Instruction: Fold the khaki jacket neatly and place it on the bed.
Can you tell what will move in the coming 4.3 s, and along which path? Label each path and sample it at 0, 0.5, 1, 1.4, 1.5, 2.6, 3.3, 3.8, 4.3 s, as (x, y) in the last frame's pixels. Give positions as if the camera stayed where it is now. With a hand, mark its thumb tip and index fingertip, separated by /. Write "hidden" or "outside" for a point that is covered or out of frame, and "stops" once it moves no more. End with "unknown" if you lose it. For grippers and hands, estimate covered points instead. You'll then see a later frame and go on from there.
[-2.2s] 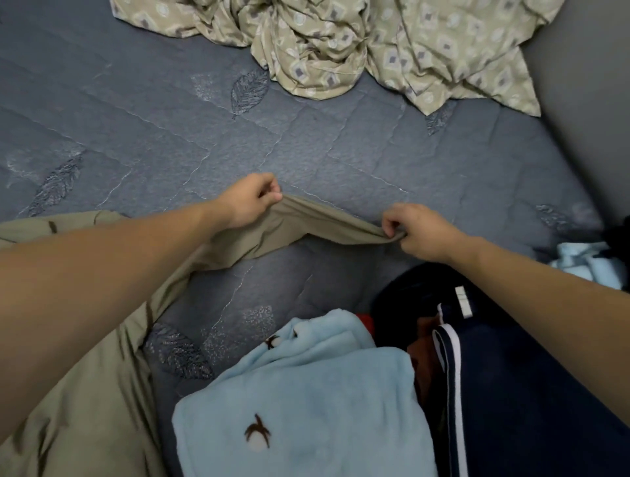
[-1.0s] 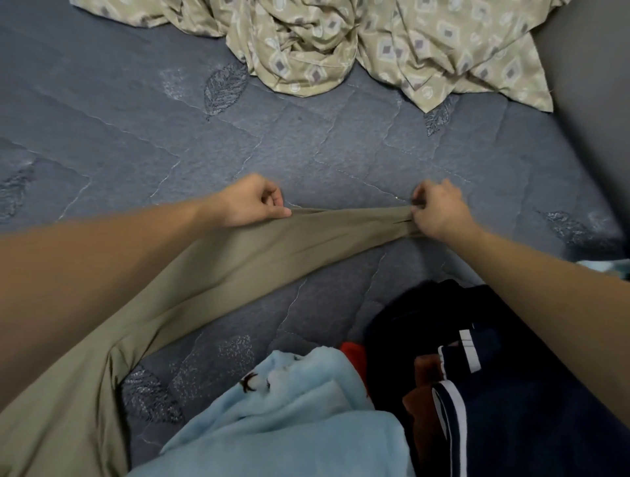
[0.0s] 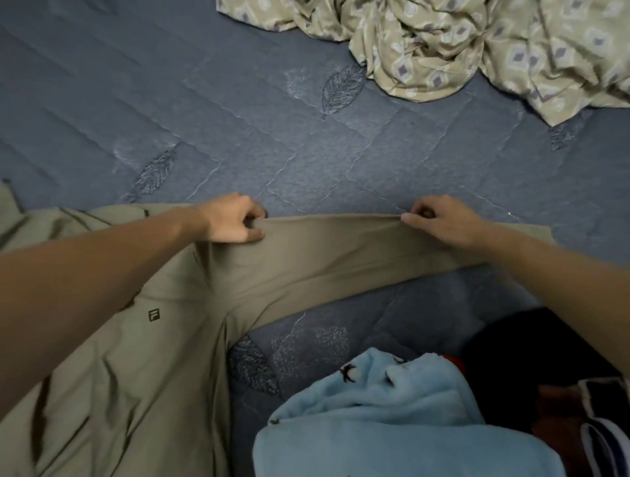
khaki jacket: (148, 354) (181, 331) (205, 325) (205, 332) (197, 340) (153, 364) (153, 364) (153, 364) (165, 313)
left hand: (260, 234)/(247, 232) (270, 216)/(255, 227) (356, 210)/(338, 219) (352, 211)/(339, 212) (341, 211)/(327, 208) (58, 242)/(62, 212) outside outside outside
right hand: (402, 219)/(411, 223) (416, 234)/(425, 228) (465, 227)/(492, 228) (527, 228)/(539, 203) (488, 226)/(494, 201) (74, 243)/(84, 214) outside outside outside

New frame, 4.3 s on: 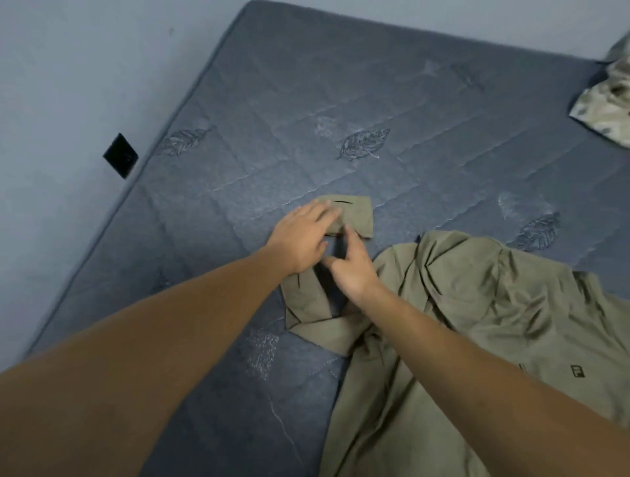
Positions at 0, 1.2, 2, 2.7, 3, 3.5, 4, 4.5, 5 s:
khaki jacket: (472, 354) (410, 330) (458, 345) (456, 417) (446, 405) (449, 399) (445, 403) (427, 406) (400, 376)
left hand: (323, 240)/(335, 204) (155, 248)/(145, 242) (230, 281)/(230, 268) (247, 248)/(238, 247) (232, 218)/(221, 225) (269, 241)/(264, 244) (278, 234)/(268, 241) (259, 254)/(262, 232) (203, 213)/(208, 216)
right hand: (324, 256)/(346, 227) (196, 272)/(193, 272) (232, 295)/(237, 289) (288, 262)/(292, 262) (297, 256)/(303, 253) (324, 233)/(328, 240) (333, 226)/(339, 234) (275, 237)/(282, 221) (254, 217)/(259, 212)

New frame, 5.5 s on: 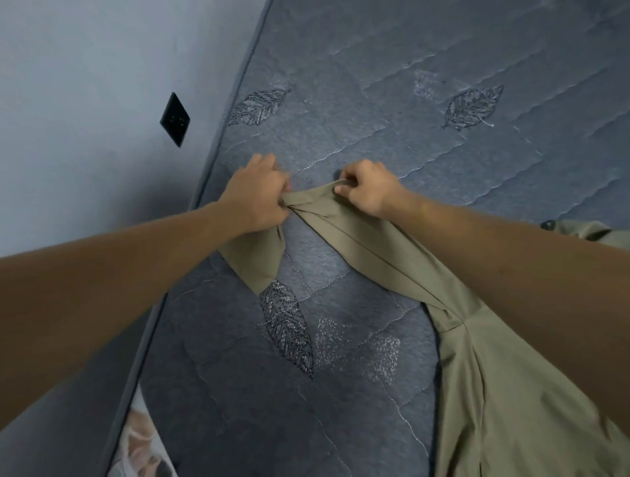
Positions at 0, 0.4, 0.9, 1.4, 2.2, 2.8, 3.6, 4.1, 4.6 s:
khaki jacket: (512, 384) (512, 379) (492, 362) (537, 389) (576, 384) (576, 384) outside outside outside
left hand: (285, 210)/(282, 193) (269, 196)/(268, 202) (237, 177)/(236, 180) (367, 210)/(362, 176) (499, 283)/(487, 244) outside outside outside outside
right hand: (337, 188)/(338, 188) (318, 191)/(317, 186) (316, 175)/(317, 181) (405, 226)/(412, 213) (505, 271)/(507, 232) outside outside outside outside

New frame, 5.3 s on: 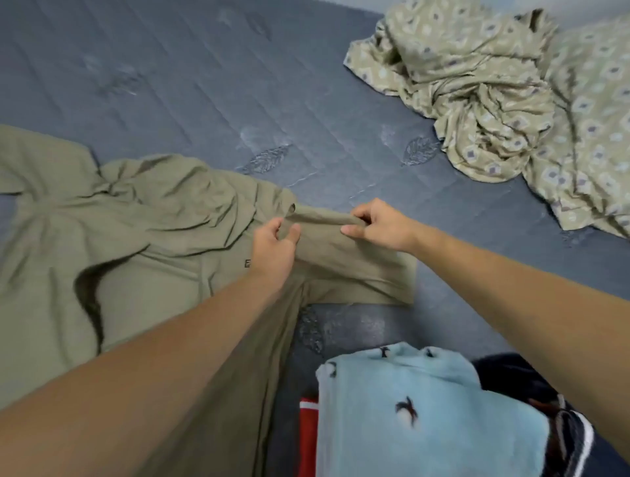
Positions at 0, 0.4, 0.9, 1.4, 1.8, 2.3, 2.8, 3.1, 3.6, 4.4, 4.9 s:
khaki jacket: (157, 295) (157, 302) (119, 284) (38, 234) (22, 216) (68, 222) (81, 239) (95, 234) (92, 255) (81, 287) (41, 291)
left hand: (295, 227)/(300, 229) (121, 221)/(127, 211) (20, 156)/(28, 165) outside outside outside (10, 145)/(15, 146) (9, 122)/(9, 123) (116, 184)/(129, 163) (80, 345)/(109, 315) (83, 378)/(109, 357)
right hand: (342, 230)/(358, 238) (258, 230)/(267, 236) (98, 216)/(106, 204) outside/(7, 150) outside outside (68, 159)/(72, 159) (75, 146)/(87, 136) (130, 180)/(141, 159) (120, 352)/(154, 318) (109, 396)/(112, 392)

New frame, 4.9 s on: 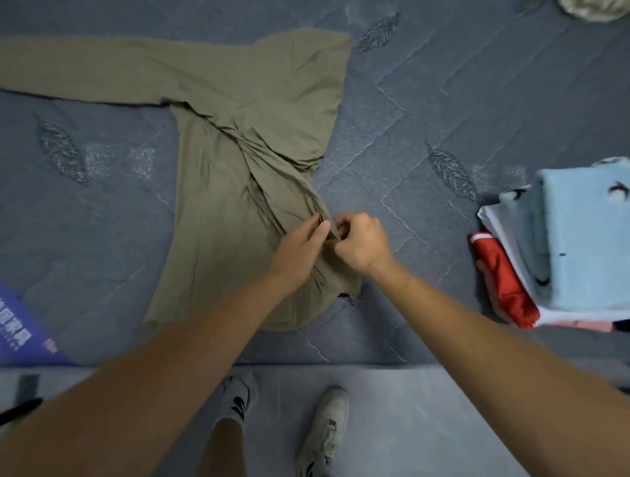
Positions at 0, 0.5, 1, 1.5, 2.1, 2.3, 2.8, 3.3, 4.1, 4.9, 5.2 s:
khaki jacket: (256, 167) (254, 176) (240, 171) (221, 180) (226, 197) (231, 200) (228, 196) (228, 196) (187, 100) (272, 157) (267, 156)
left hand: (327, 223)/(324, 215) (324, 248)/(319, 252) (217, 278)/(220, 285) (153, 299)/(140, 316) (175, 333)/(176, 334) (173, 336)/(161, 335) (171, 244)/(158, 214) (16, 79)/outside outside (140, 81)/(149, 74) (118, 72)/(81, 59)
right hand: (337, 243)/(338, 240) (340, 280)/(334, 267) (313, 306)/(302, 285) (297, 329)/(297, 305) (320, 373)/(302, 355) (303, 375)/(308, 349) (222, 249)/(221, 202) (91, 91)/(90, 55) (93, 81)/(107, 55) (191, 69)/(196, 57) (147, 91)/(153, 62)

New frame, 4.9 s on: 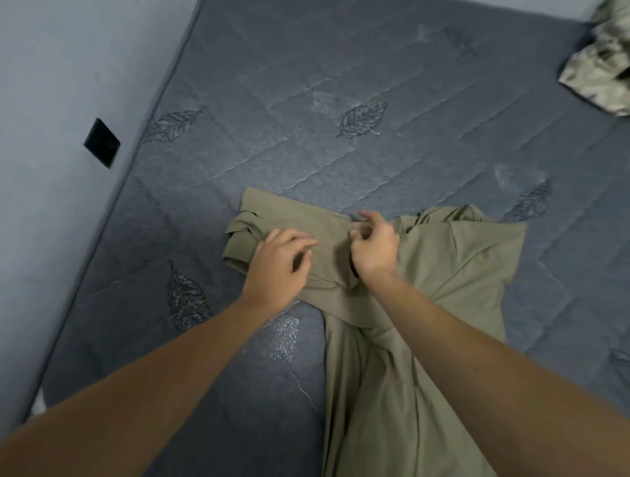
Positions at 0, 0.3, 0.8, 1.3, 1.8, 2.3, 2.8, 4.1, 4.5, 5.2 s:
khaki jacket: (418, 329) (416, 329) (417, 323) (400, 363) (377, 373) (377, 373) (399, 375) (433, 363) (439, 371) outside
left hand: (309, 253)/(315, 242) (275, 229)/(235, 209) (311, 232)/(301, 237) (472, 280)/(477, 266) (453, 299)/(453, 260) (383, 463)/(377, 407) outside (398, 417)/(360, 391) outside/(413, 439) outside
right hand: (355, 234)/(358, 219) (306, 255)/(313, 221) (325, 211)/(309, 219) (494, 258)/(494, 249) (473, 287)/(476, 255) (471, 461)/(461, 408) outside (558, 438)/(561, 412) outside/(465, 450) outside

